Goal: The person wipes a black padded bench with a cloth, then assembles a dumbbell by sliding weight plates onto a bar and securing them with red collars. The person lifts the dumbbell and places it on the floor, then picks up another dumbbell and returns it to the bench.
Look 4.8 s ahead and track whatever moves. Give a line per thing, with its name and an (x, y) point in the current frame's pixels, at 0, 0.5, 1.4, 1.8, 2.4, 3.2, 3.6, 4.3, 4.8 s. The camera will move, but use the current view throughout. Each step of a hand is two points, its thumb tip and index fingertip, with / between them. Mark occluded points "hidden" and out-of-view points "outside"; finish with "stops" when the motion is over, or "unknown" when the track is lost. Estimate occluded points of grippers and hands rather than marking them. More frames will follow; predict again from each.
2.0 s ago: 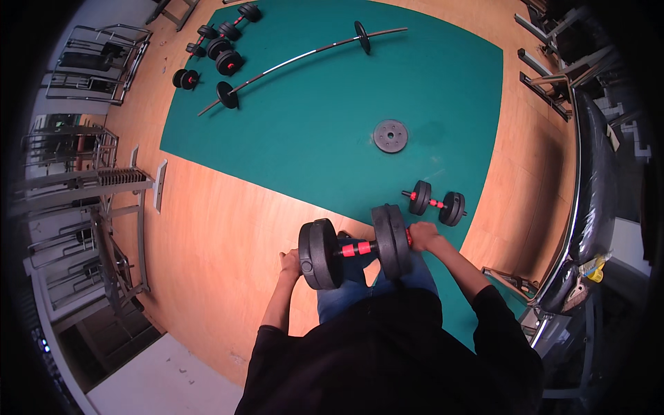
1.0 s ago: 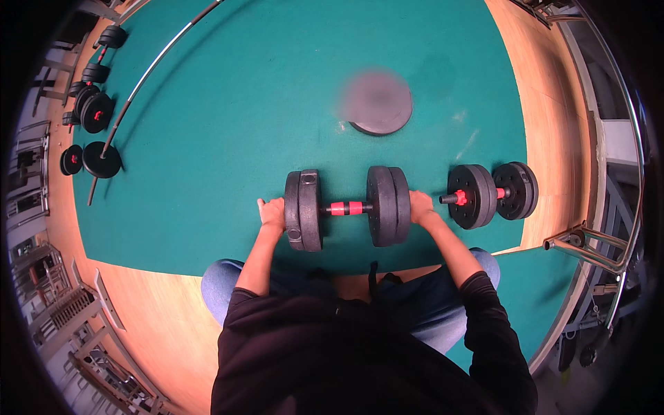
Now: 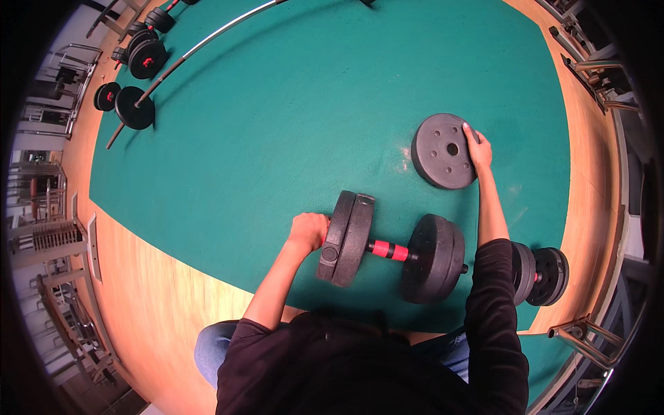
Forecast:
loose gray weight plate: (447, 150) (406, 162) stops
left hand: (320, 231)/(322, 229) (323, 231)/(323, 230) (279, 294)/(270, 275) outside/(148, 381) unknown
right hand: (469, 124)/(476, 131) (419, 135)/(435, 134) (430, 388)/(415, 385) unknown

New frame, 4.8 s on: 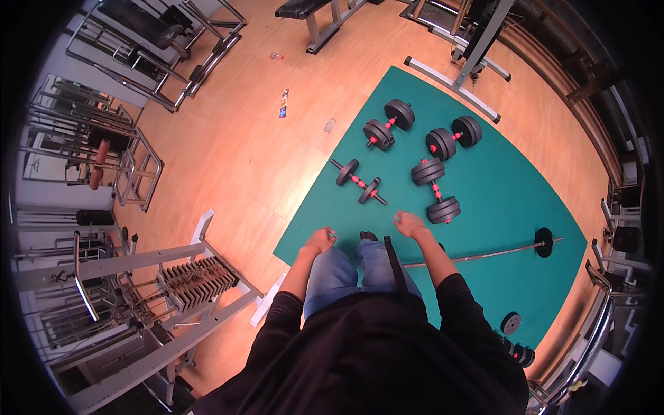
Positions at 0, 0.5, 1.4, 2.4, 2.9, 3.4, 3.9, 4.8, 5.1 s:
six-plate dumbbell with red grip: (436, 191) (436, 191) (436, 191) (418, 202) (432, 201) (471, 206) (537, 223) (585, 276) (584, 303)
left hand: (336, 240)/(332, 235) (320, 195)/(319, 190) (422, 167)/(420, 166) (408, 163)/(403, 166) (406, 153)/(400, 159) (459, 144)/(455, 144) (538, 161)/(536, 163) (598, 246)/(597, 247) (595, 272)/(593, 273)
right hand: (393, 223)/(396, 218) (383, 231)/(386, 232) (448, 241)/(449, 243) (433, 233)/(432, 236) (456, 235)/(453, 239) (496, 260)/(482, 264) (542, 274)/(534, 275) (573, 318)/(567, 316) (573, 340)/(568, 338)

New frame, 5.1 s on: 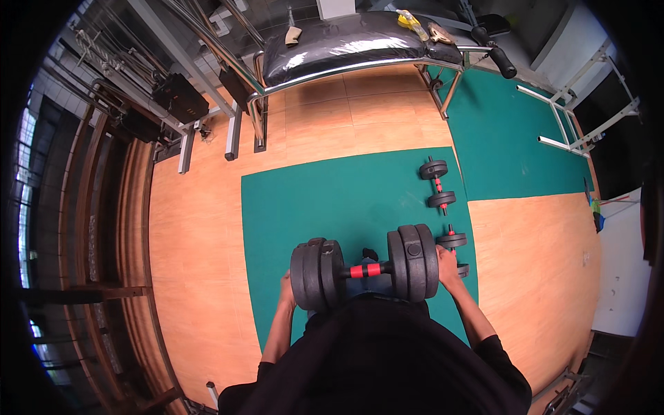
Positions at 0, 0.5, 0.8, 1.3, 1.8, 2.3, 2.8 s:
six-plate dumbbell with red grip: (364, 271) (355, 130) (347, 78) (355, 37) (352, 21) stops
left hand: (301, 270)/(303, 268) (294, 137)/(299, 139) (296, 81)/(300, 83) (311, 49)/(314, 52) (313, 27)/(309, 26) (328, 19)/(328, 17) (326, 15)/(325, 17)
right hand: (434, 248)/(432, 255) (414, 126)/(415, 128) (402, 76)/(403, 84) (395, 28)/(396, 35) (393, 23)/(394, 25) (374, 14)/(373, 10) (363, 13)/(365, 7)

